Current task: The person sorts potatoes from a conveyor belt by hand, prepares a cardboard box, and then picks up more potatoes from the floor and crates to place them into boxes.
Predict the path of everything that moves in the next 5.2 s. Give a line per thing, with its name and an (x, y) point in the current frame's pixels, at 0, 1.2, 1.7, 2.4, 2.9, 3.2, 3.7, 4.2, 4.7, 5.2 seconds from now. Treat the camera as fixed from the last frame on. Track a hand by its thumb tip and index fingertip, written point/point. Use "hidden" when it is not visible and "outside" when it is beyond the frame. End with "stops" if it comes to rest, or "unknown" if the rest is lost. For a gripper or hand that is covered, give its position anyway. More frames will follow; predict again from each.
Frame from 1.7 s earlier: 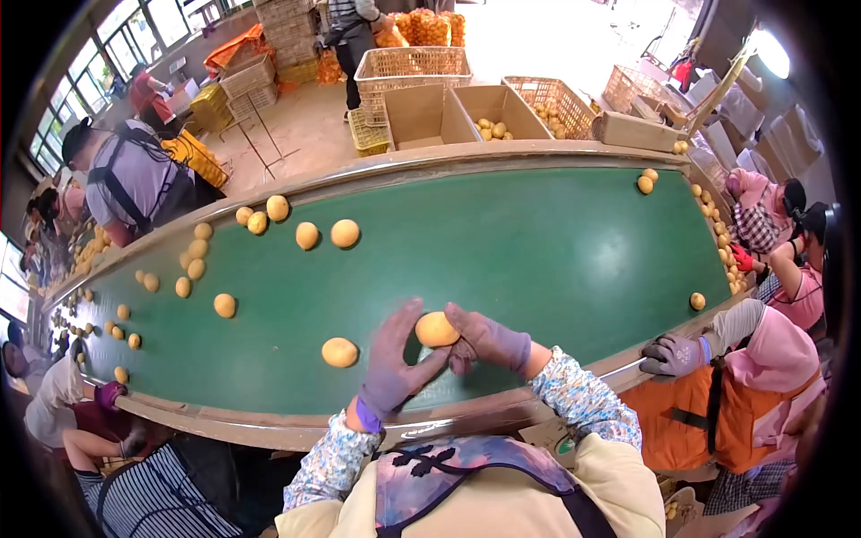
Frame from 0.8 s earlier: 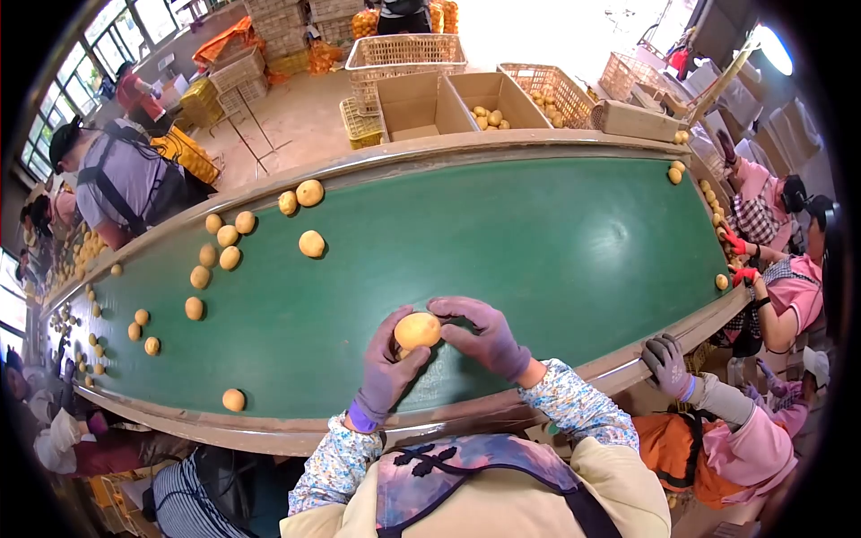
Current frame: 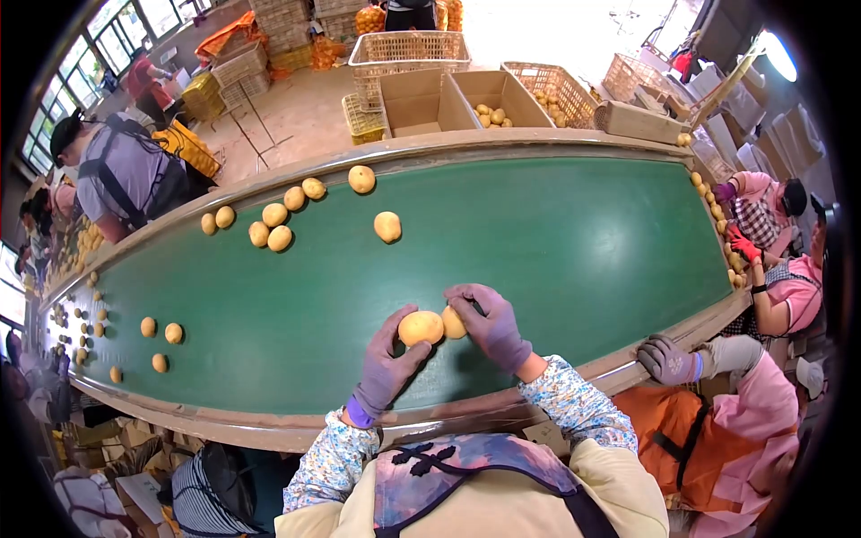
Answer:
oval yellow potato: (421, 328) (415, 322) (492, 278) (492, 278) hidden hidden hidden hidden hidden hidden
round yellow potato: (455, 321) (590, 327) (590, 327) (590, 327) (590, 327) (590, 327) (590, 327) (590, 327) (590, 327) hidden
large yellow potato: (361, 179) (361, 179) (449, 173) (424, 260) (351, 349) (343, 337) (356, 323) (338, 220) (411, 91) hidden
round yellow potato: (174, 332) (174, 332) (174, 332) (174, 332) (174, 332) (267, 352) (330, 339) (389, 325) (389, 325) (472, 328)
small bunch of yellow potatoes: (272, 229) (272, 229) (272, 229) (272, 229) (470, 212) (544, 226) (575, 238) stops
left hand: (428, 346)/(412, 311) (382, 333)/(389, 320) (372, 338)/(376, 323) (380, 345)/(379, 323) (327, 328)/(370, 330) (326, 328)/(360, 316) (342, 334)/(372, 325) (353, 334)/(372, 324) (356, 343)/(371, 329) (380, 354)/(385, 336)
right hand: (456, 305)/(451, 299) (419, 342)/(417, 303) (462, 175)/(474, 165) (428, 260)/(433, 239) (448, 217)/(458, 202) (502, 215)/(510, 195) (357, 341)/(348, 299) (341, 259)/(359, 182) (450, 133)/(471, 107) (496, 326)/(495, 299)

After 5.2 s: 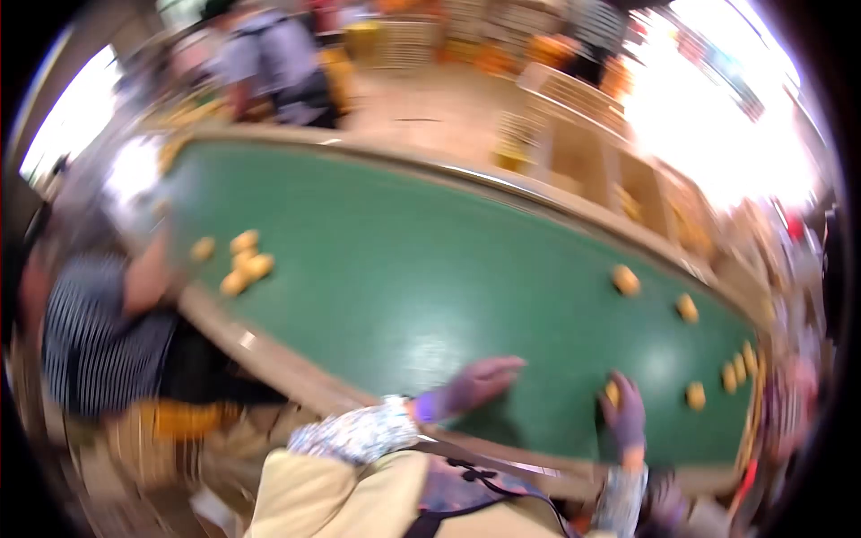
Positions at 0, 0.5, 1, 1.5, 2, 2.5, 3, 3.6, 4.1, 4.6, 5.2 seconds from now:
left hand: (510, 379)/(519, 364) (465, 376)/(468, 350) (347, 458)/(326, 443) (269, 458)/(261, 446) outside outside outside outside outside outside outside
right hand: (604, 398)/(615, 374) (541, 392)/(536, 363) (384, 454)/(355, 419) (293, 417)/(287, 385) (202, 433)/(190, 430) (212, 511)/(210, 516) outside outside unknown

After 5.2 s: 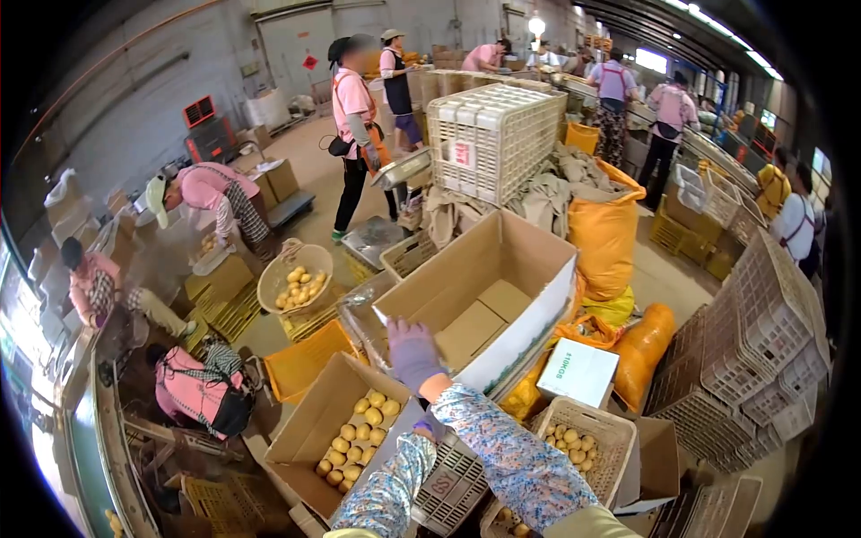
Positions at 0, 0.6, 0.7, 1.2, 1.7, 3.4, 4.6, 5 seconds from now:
stack of nested white cardboard boxes: (478, 303) (466, 331) (469, 336) (529, 292) (532, 294) (537, 339) stops
left hand: (443, 383)/(456, 386) (442, 413)/(455, 418) (442, 417)/(456, 421) (451, 346)/(462, 358) (518, 304)/(501, 291) (452, 523)/(457, 526) outside outside
right hand: (396, 339)/(392, 314) (525, 346)/(524, 350) (532, 355)/(529, 357) (595, 302)/(587, 298) (547, 430)/(547, 421) outside unknown

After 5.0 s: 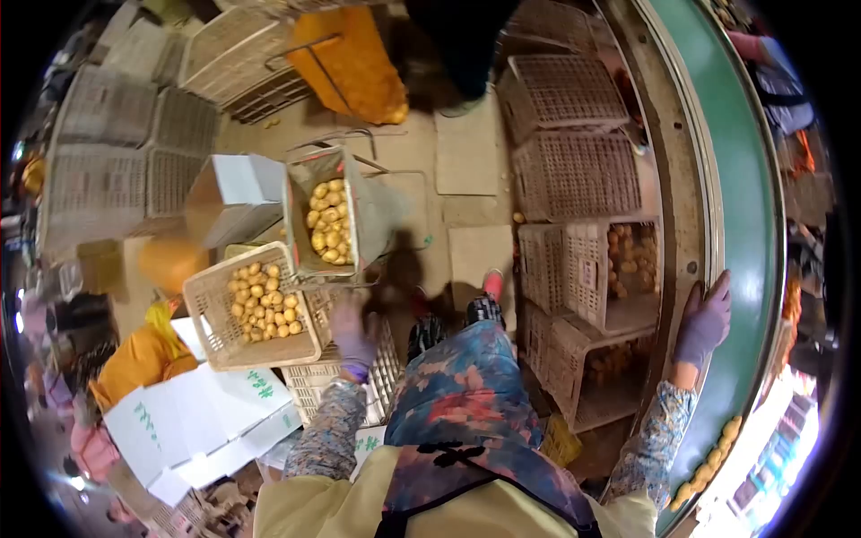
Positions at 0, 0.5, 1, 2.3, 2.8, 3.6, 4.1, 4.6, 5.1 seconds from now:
blemished yellow potato: hidden hidden hidden hidden (347, 309) (487, 288) (478, 273) (484, 280) (466, 350)
large round yellow potato: hidden hidden hidden hidden hidden (484, 301) (474, 284) (483, 292) (458, 365)
small yellow potato: (518, 217) (518, 217) (518, 217) (518, 217) (518, 217) (518, 217) (518, 216) (515, 223) (494, 343)
left hand: (376, 314)/(360, 292) (377, 262)/(363, 242) (420, 313)/(422, 295) (349, 314)/(344, 315) (353, 307)/(349, 308) (488, 294)/(493, 285) (476, 272)/(483, 272) (483, 280)/(486, 280) (450, 340)/(470, 347)
right hand: (700, 283)/(729, 268) (700, 271)/(726, 258) (592, 279)/(607, 273) (596, 289)/(606, 291) (613, 307)/(618, 298) (591, 289)/(602, 285) (517, 215)/(517, 210) (506, 226)/(515, 216) (489, 345)/(496, 327)

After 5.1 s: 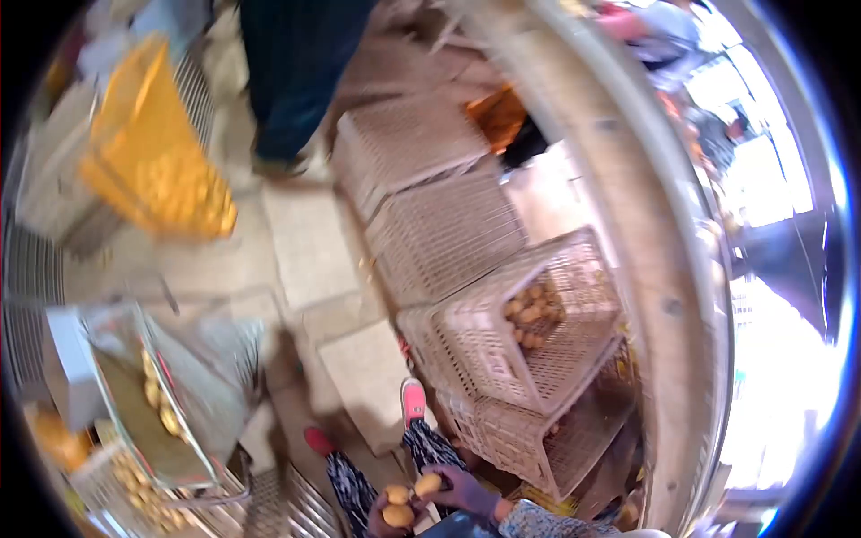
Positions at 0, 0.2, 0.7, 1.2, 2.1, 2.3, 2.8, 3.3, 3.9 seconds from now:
blemished yellow potato: (398, 495) (412, 517) (581, 509) (698, 434) (760, 391) (752, 407) (732, 407) (752, 401) (762, 393)
large round yellow potato: (398, 515) (410, 535) outside (684, 478) (753, 424) (742, 439) (721, 441) (741, 436) (752, 432)
small yellow potato: (428, 484) (438, 529) (540, 499) (651, 454) (717, 419) (711, 428) (698, 414) (706, 414) (708, 408)
left hand: (373, 492)/(400, 490) (398, 502)/(423, 500) (624, 473)/(596, 470) (714, 414)/(690, 431) (755, 441)/(756, 406) (743, 450)/(751, 411) (715, 451)/(735, 418) (741, 447)/(743, 424) (751, 441)/(755, 403)
right hand: (424, 498)/(422, 471) outside/(471, 533) outside (664, 490)/(652, 482) (688, 522)/(680, 503) (751, 458)/(744, 439) (738, 432)/(739, 400) (744, 433)/(744, 403) (745, 427)/(736, 400)

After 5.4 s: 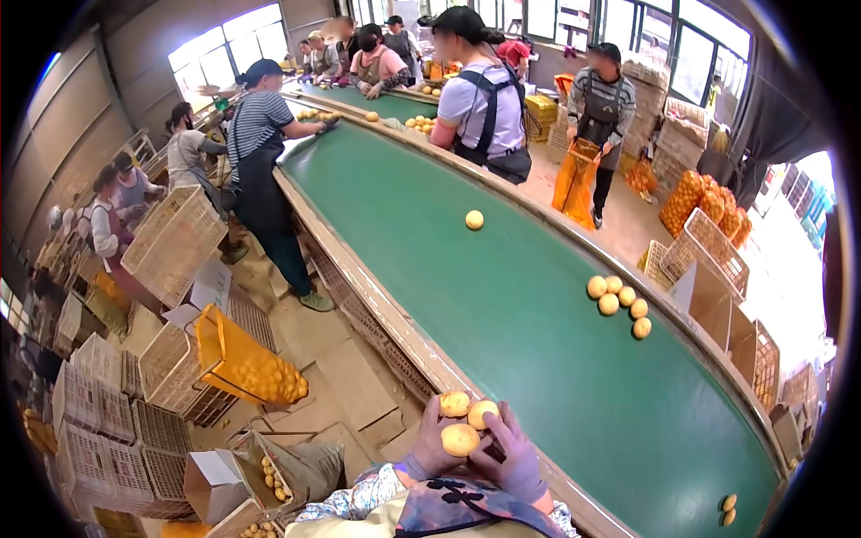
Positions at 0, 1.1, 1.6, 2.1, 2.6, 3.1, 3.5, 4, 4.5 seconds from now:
large round yellow potato: (460, 440) (507, 416) (495, 418) stops
small yellow potato: (483, 414) (463, 419) (455, 426) stops
left hand: (482, 434)/(482, 411) (478, 423)/(481, 409) (455, 398)/(473, 396) (470, 428)/(458, 386) (469, 433)/(450, 383) (468, 433)/(450, 385) (470, 429)/(458, 385) (449, 390)/(472, 393) (455, 402)/(468, 392)
right hand: (472, 452)/(491, 415) (497, 430)/(515, 401) (485, 434)/(506, 404) stops

